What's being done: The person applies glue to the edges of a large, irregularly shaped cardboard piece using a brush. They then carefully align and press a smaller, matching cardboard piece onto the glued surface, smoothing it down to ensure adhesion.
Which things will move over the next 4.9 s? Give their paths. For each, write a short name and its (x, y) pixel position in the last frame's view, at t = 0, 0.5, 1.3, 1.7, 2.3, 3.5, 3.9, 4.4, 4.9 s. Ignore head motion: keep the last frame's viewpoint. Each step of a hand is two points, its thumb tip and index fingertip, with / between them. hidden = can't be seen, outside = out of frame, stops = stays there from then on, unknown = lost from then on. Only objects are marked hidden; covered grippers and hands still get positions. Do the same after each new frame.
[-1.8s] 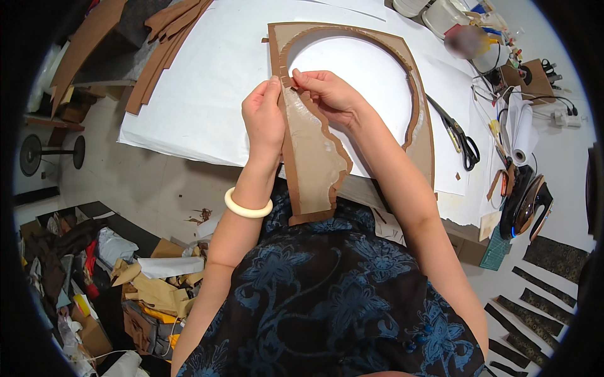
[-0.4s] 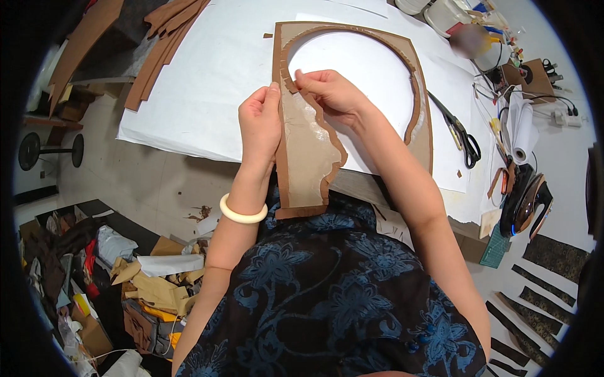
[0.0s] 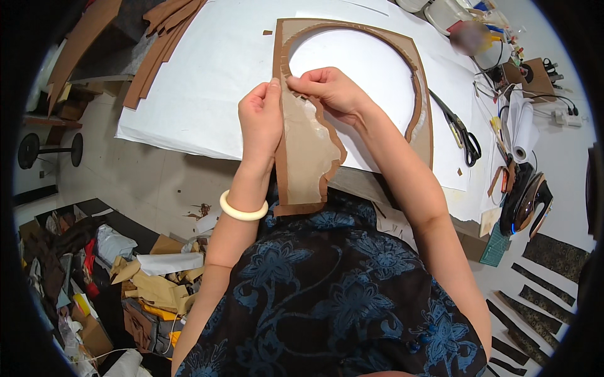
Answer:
brown-edged tan U-shaped panel: (300, 127) (302, 131) (306, 134) (304, 135) (308, 134) stops
left hand: (276, 80)/(288, 96) (277, 79)/(286, 97) (278, 83)/(286, 96) (281, 85)/(282, 101) (283, 82)/(288, 97) (294, 81)/(298, 98) (287, 81)/(292, 96) stops
right hand: (291, 85)/(294, 92) (302, 88)/(305, 98) (320, 96)/(314, 105) (315, 101)/(309, 111) (320, 99)/(311, 110) (330, 116)/(334, 109) (355, 86)/(343, 84) (324, 96)/(315, 103) (319, 104)/(318, 110)

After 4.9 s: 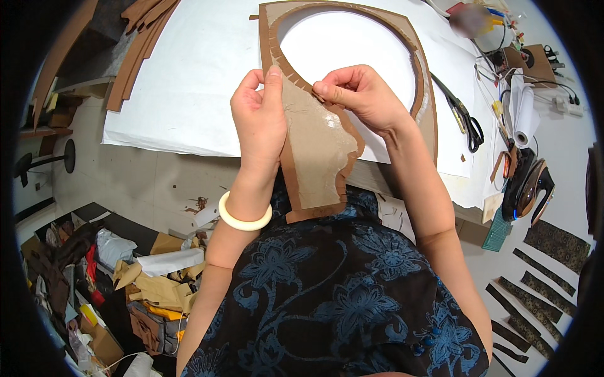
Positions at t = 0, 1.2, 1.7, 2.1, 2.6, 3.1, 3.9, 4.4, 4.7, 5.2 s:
brown-edged tan U-shaped panel: (308, 125) (302, 126) (300, 126) (304, 118) (303, 114) (301, 110) (303, 114) (299, 113) (300, 114) (294, 113)
left hand: (276, 68)/(281, 85) (272, 66)/(276, 81) (270, 67)/(277, 82) (276, 64)/(286, 75) (288, 81)/(300, 82) (288, 75)/(298, 76) (288, 78)/(297, 76) (285, 76)/(293, 76) (286, 76)/(293, 74) (278, 73)/(288, 69)
right hand: (314, 92)/(313, 98) (314, 91)/(313, 105) (310, 96)/(307, 104) (312, 88)/(319, 100) (319, 92)/(313, 99) (322, 80)/(324, 96) (316, 95)/(322, 110) (325, 97)/(322, 108) (320, 96)/(322, 112) (332, 87)/(319, 98)

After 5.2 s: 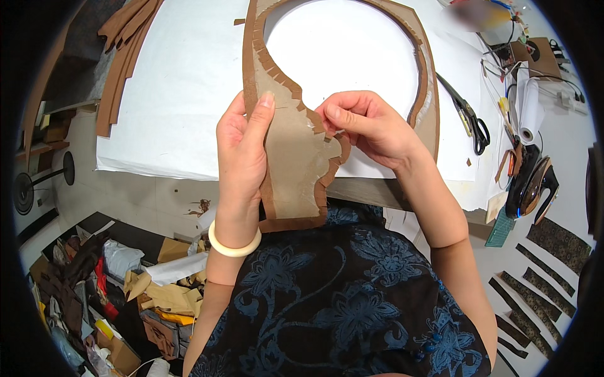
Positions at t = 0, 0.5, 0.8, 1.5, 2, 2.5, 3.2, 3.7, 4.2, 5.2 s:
brown-edged tan U-shaped panel: (290, 139) (313, 133) (323, 132) (321, 132) (321, 133) (310, 135) (303, 135) (299, 136) (295, 138) (295, 143)
left hand: (268, 94)/(280, 86) (293, 95)/(302, 90) (309, 96)/(315, 96) (303, 89)/(313, 88) (305, 92)/(313, 89) (285, 89)/(300, 86) (280, 90)/(293, 84) (280, 90)/(293, 84) (275, 91)/(289, 84) (272, 98)/(285, 90)
right hand: (331, 108)/(316, 119) (356, 121)/(355, 113) (354, 124)/(361, 115) (364, 119)/(361, 109) (353, 118)/(351, 117) (351, 111)/(337, 114) (337, 116)/(337, 129) (340, 121)/(339, 133) (340, 121)/(333, 135) (344, 141)/(334, 144)

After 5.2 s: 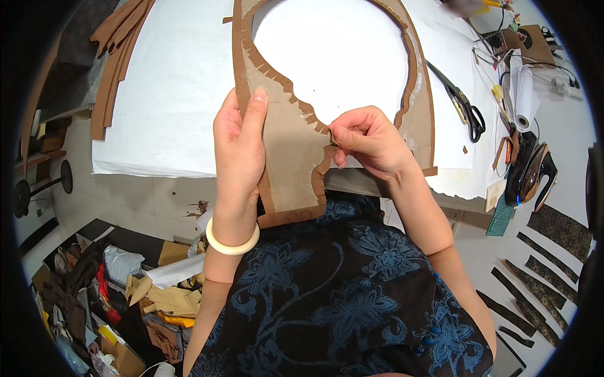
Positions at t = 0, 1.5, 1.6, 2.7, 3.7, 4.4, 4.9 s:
brown-edged tan U-shaped panel: (285, 134) (261, 104) (260, 105) (290, 110) (308, 107) stops
wooden-handled glue brush: hidden outside outside outside (414, 132) (411, 126) (419, 143)
left hand: (261, 90)/(274, 82) (228, 76)/(253, 69) (228, 78)/(255, 69) (269, 88)/(285, 77) (290, 84)/(303, 73) stops
right hand: (335, 129)/(325, 134) outside outside unknown

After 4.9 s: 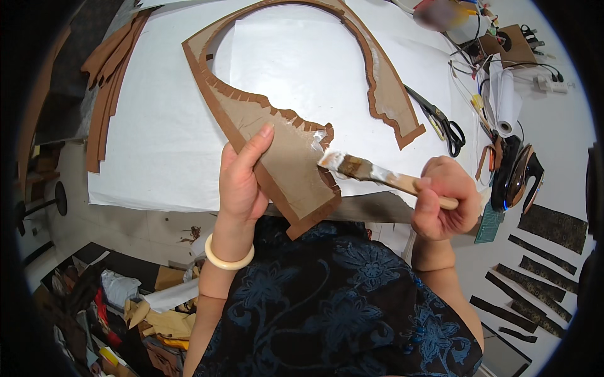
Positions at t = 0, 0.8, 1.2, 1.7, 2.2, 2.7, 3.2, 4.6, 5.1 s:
brown-edged tan U-shaped panel: (282, 148) (278, 148) (279, 148) (278, 146) (279, 146) (279, 146) (278, 146) (273, 159) (267, 168)
wooden-handled glue brush: (385, 177) (367, 207) (382, 230) (383, 223) (386, 217) (385, 210) (385, 210) hidden hidden
left hand: (264, 128)/(276, 114) (260, 122)/(277, 116) (261, 123)/(278, 115) (261, 121)/(278, 111) (260, 121)/(277, 112) (260, 120)/(276, 111) (258, 126)/(271, 113) (259, 132)/(270, 121) (258, 138)/(268, 133)
right hand: (406, 184)/(422, 181) (389, 232)/(402, 224) (398, 259)/(412, 247) (413, 240)/(426, 231) (423, 221)/(434, 217) (420, 211)/(430, 211) (426, 216)/(436, 209) (303, 122)/(300, 132) (291, 140)/(304, 149)

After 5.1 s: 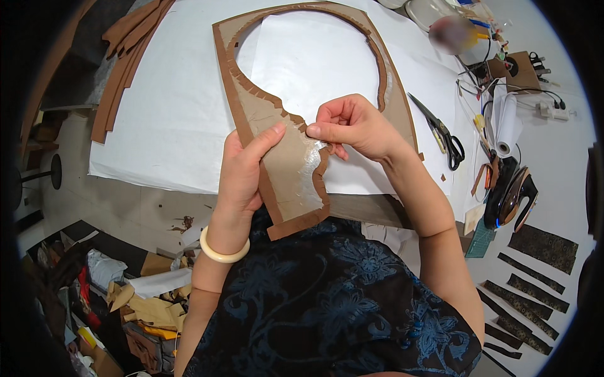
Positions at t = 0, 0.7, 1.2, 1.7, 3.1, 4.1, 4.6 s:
right hand: (309, 131)/(320, 141) (323, 130)/(319, 142) (328, 130)/(322, 142) (337, 127)/(331, 123) (330, 142)/(324, 141) (338, 136)/(332, 137) (326, 139)/(323, 149)

